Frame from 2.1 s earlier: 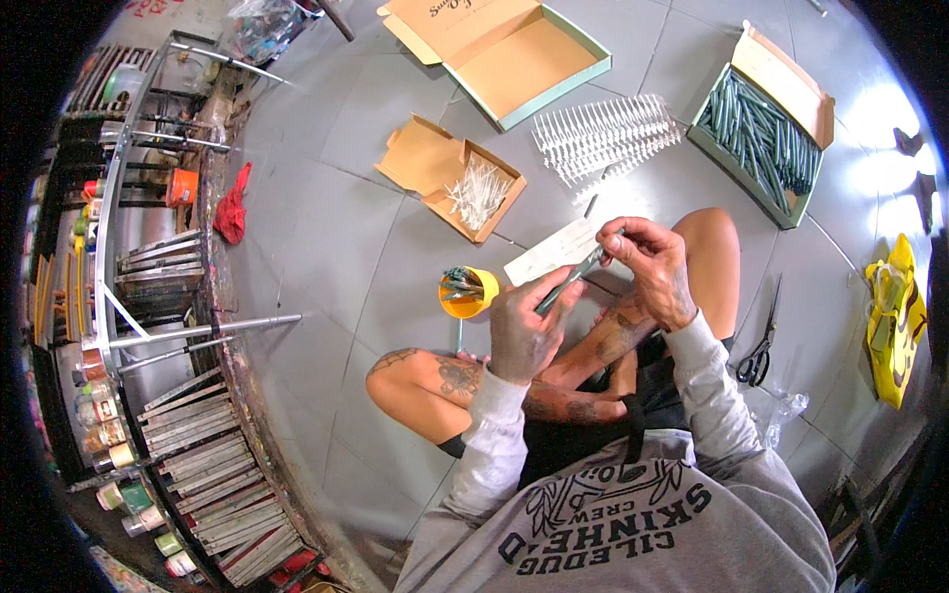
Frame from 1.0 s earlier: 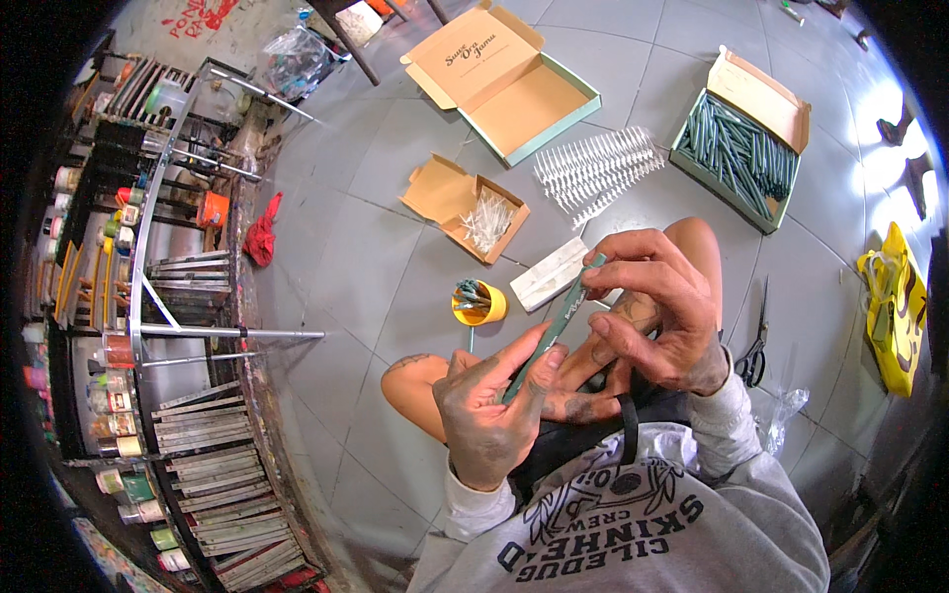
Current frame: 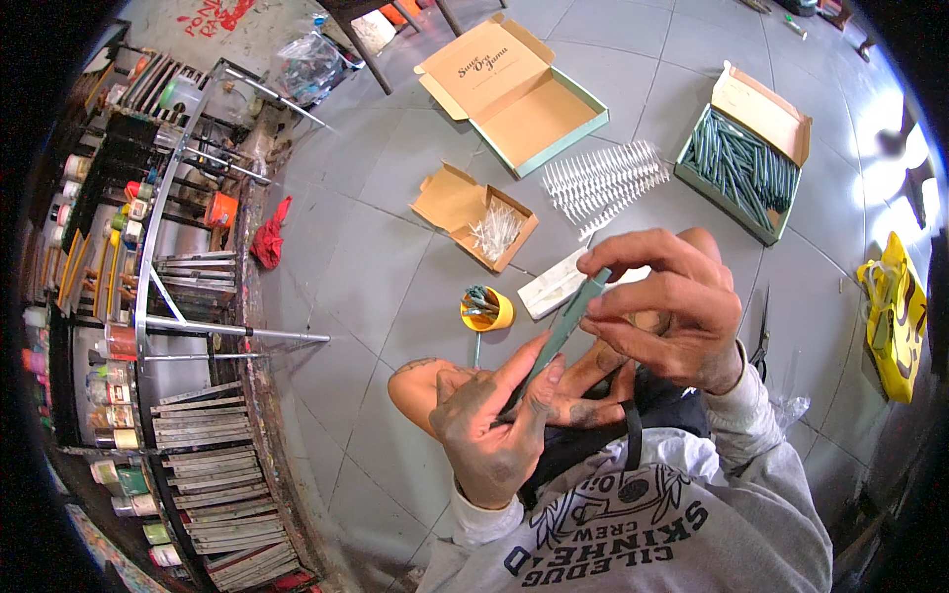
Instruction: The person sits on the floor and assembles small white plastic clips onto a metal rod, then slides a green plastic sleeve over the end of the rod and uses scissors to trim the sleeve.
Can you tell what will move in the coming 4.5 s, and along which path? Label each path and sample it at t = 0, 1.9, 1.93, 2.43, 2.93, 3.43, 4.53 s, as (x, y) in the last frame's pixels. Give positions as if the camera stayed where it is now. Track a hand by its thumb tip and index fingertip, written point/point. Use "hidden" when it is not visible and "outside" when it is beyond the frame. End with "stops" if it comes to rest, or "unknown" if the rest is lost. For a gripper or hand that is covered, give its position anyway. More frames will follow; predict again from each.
green pen: (560, 335) (573, 362) (573, 363) (572, 367) (570, 369) (570, 372) (567, 377)
left hand: (557, 368)/(540, 337) (561, 399)/(538, 368) (561, 398)/(538, 368) (561, 399)/(535, 372) (561, 401)/(535, 372) (560, 405)/(536, 375) (555, 407)/(533, 379)
right hand: (599, 325)/(601, 307) (618, 365)/(628, 344) (618, 365)/(628, 345) (615, 363)/(626, 348) (610, 368)/(626, 351) (612, 369)/(627, 352) (610, 376)/(624, 359)

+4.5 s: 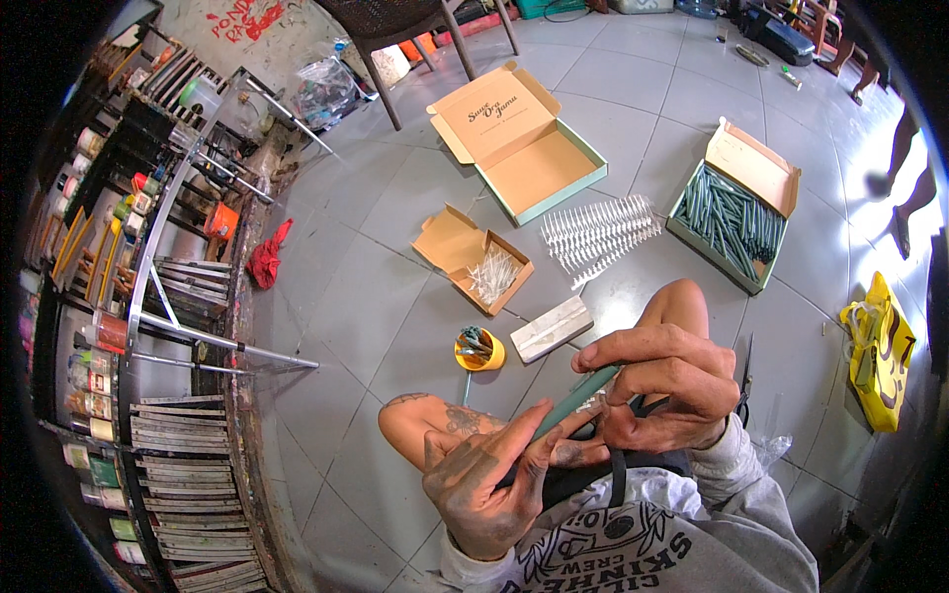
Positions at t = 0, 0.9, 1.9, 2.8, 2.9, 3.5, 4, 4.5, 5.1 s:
right hand: (605, 407)/(619, 389) (610, 399)/(618, 391) (602, 408)/(616, 395) (604, 407)/(614, 395) (606, 407)/(614, 396) (606, 404)/(611, 389) (565, 440)/(555, 394) (577, 434)/(562, 404) (585, 424)/(568, 404)

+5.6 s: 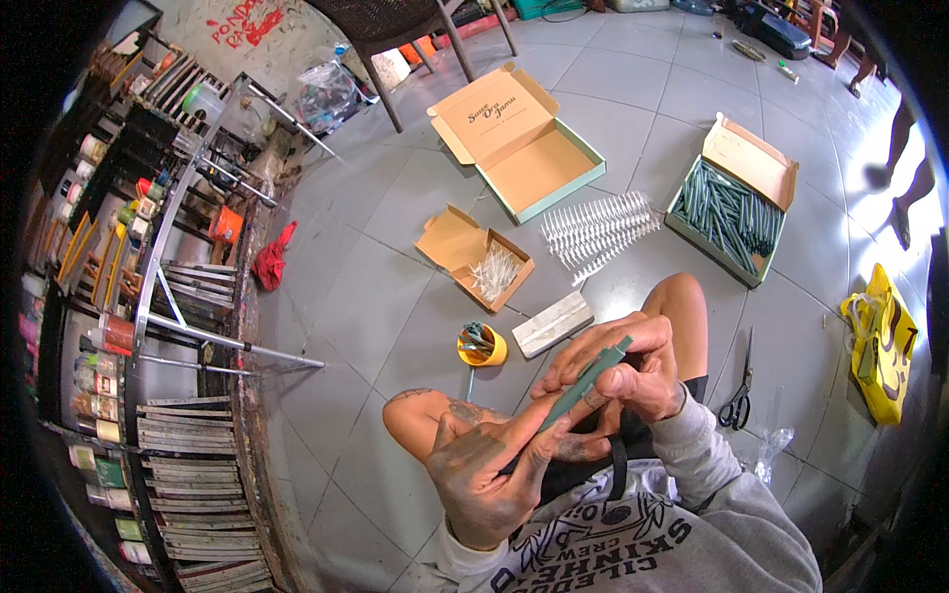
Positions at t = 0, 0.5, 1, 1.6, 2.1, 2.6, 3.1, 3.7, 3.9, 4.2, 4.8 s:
green pen: (574, 394) (563, 370) (568, 367) (583, 375) (610, 418) (355, 437) hidden hidden hidden hidden hidden
left hand: (564, 429)/(546, 401) (564, 413)/(553, 380) (576, 392)/(559, 361) (588, 392)/(582, 371) (598, 449)/(591, 425) (375, 453)/(365, 446) (441, 447)/(432, 452) (398, 393)/(382, 390) (467, 382)/(456, 370) (540, 357)/(540, 352) (562, 333)/(554, 317)
right hand: (601, 381)/(566, 380) (574, 382)/(562, 354) (577, 337)/(566, 355) (590, 337)/(580, 355) (624, 391)/(624, 393) (595, 351)/(588, 348) (582, 358)/(574, 356) (728, 209)/(734, 200) (715, 215)/(724, 211) (712, 195)/(716, 194) (611, 277)/(614, 282)

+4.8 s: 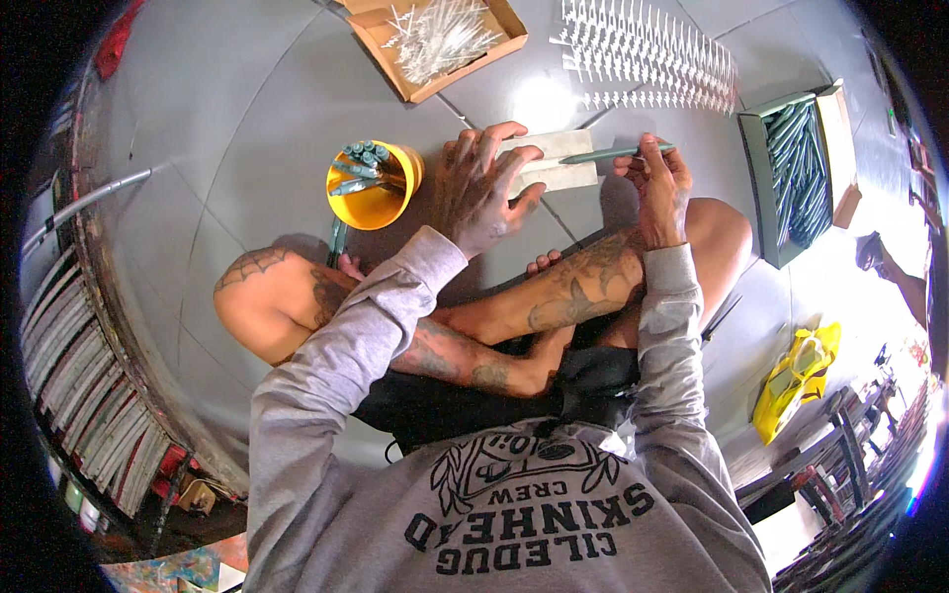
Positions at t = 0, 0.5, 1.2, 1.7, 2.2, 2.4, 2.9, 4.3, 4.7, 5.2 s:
green pen: (615, 153) (639, 148) (599, 145) (560, 157) (559, 156) (557, 159) (556, 156) (547, 161) stops
left hand: (534, 184)/(535, 155) (536, 188)/(557, 158) (533, 185)/(546, 143) (541, 168)/(530, 163) (552, 167)/(531, 160) (549, 173)/(531, 162) (516, 171)/(508, 166) (516, 177)/(510, 166) (533, 194)/(541, 155) (553, 192)/(553, 168)
right hand: (647, 137)/(641, 141) (672, 132)/(665, 134) (629, 120)/(622, 125) (610, 138)/(605, 144) (611, 138)/(603, 141) (608, 139)/(603, 142) (601, 138)/(599, 141) (597, 149)/(591, 146) (548, 60)/(547, 42) (442, 40)/(440, 26)

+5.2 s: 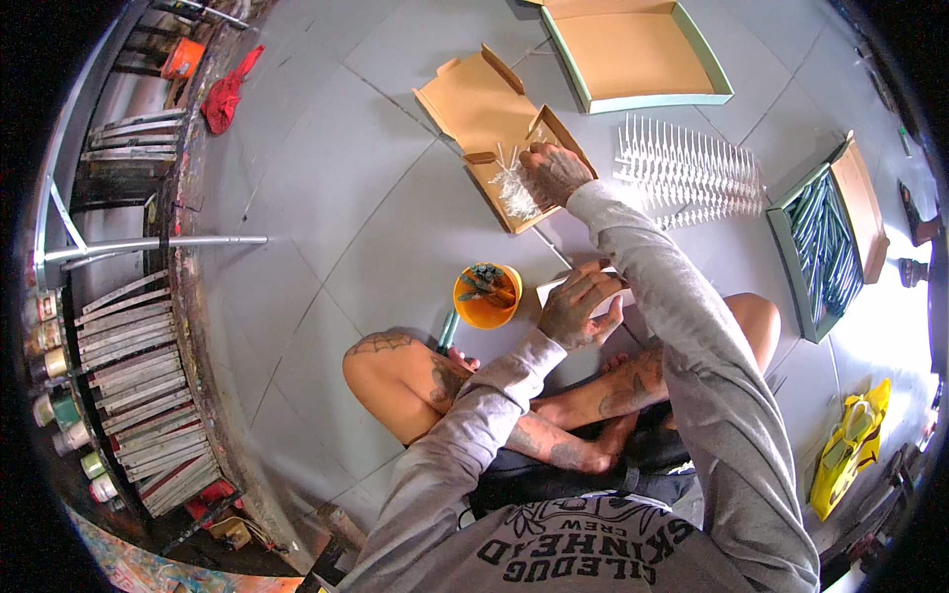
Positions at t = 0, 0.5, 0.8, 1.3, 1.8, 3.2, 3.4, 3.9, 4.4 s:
clear sticker strip with white lettering: hidden hidden (506, 155) (603, 230) (636, 280) (616, 266) (613, 258) (626, 258) (630, 264)
left hand: (619, 305)/(618, 286) (611, 312)/(606, 298) (607, 301)/(609, 293) (597, 274)/(588, 253) (619, 296)/(619, 289) (623, 302)/(624, 303) (619, 298)/(618, 299) (632, 309)/(628, 301) (633, 309)/(630, 304)
right hand: (529, 176)/(527, 164) (509, 167)/(511, 161) (521, 150)/(522, 150) (627, 209)/(614, 212) (650, 276)/(647, 277) (640, 315)/(628, 309) stops

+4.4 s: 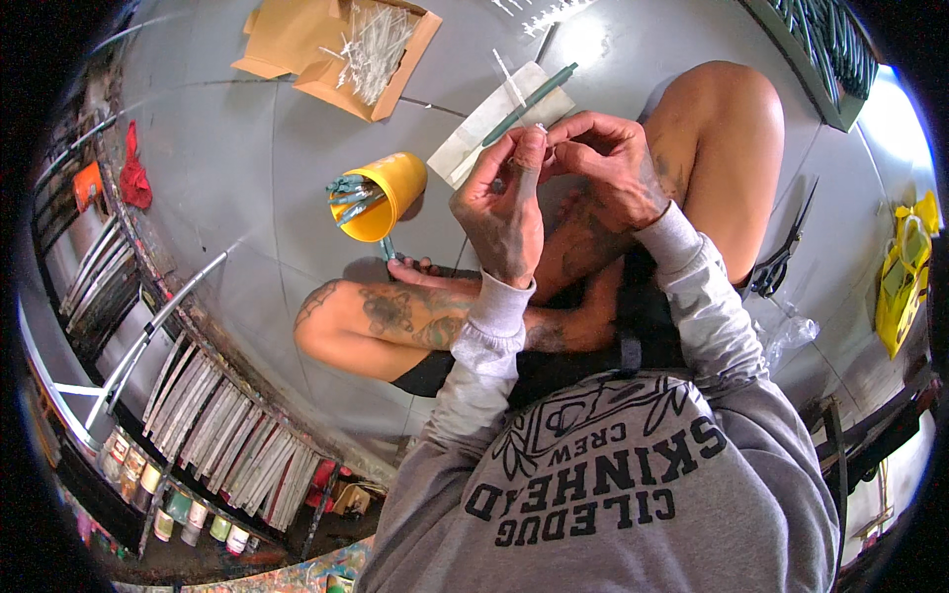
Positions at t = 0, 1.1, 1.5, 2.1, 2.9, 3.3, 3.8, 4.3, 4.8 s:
clear sticker strip with white lettering: (512, 83) (532, 87) (537, 126) (458, 213) (426, 364) (432, 423) (416, 496) (419, 494) (446, 475)
left hand: (536, 139)/(536, 132) (549, 146)/(548, 141) (546, 201)/(552, 187) (525, 355)/(519, 308) (517, 438)/(496, 420) (515, 468)/(495, 455) (502, 513)/(485, 487) (500, 521)/(491, 485) (528, 499)/(511, 490)
right hand: (557, 148)/(549, 143) (557, 149)/(554, 150) (575, 211)/(555, 212) (571, 346)/(544, 323) (565, 441)/(537, 427) (558, 478)/(538, 461) (564, 532)/(529, 518) (556, 528)/(531, 513) (564, 508)/(547, 488)

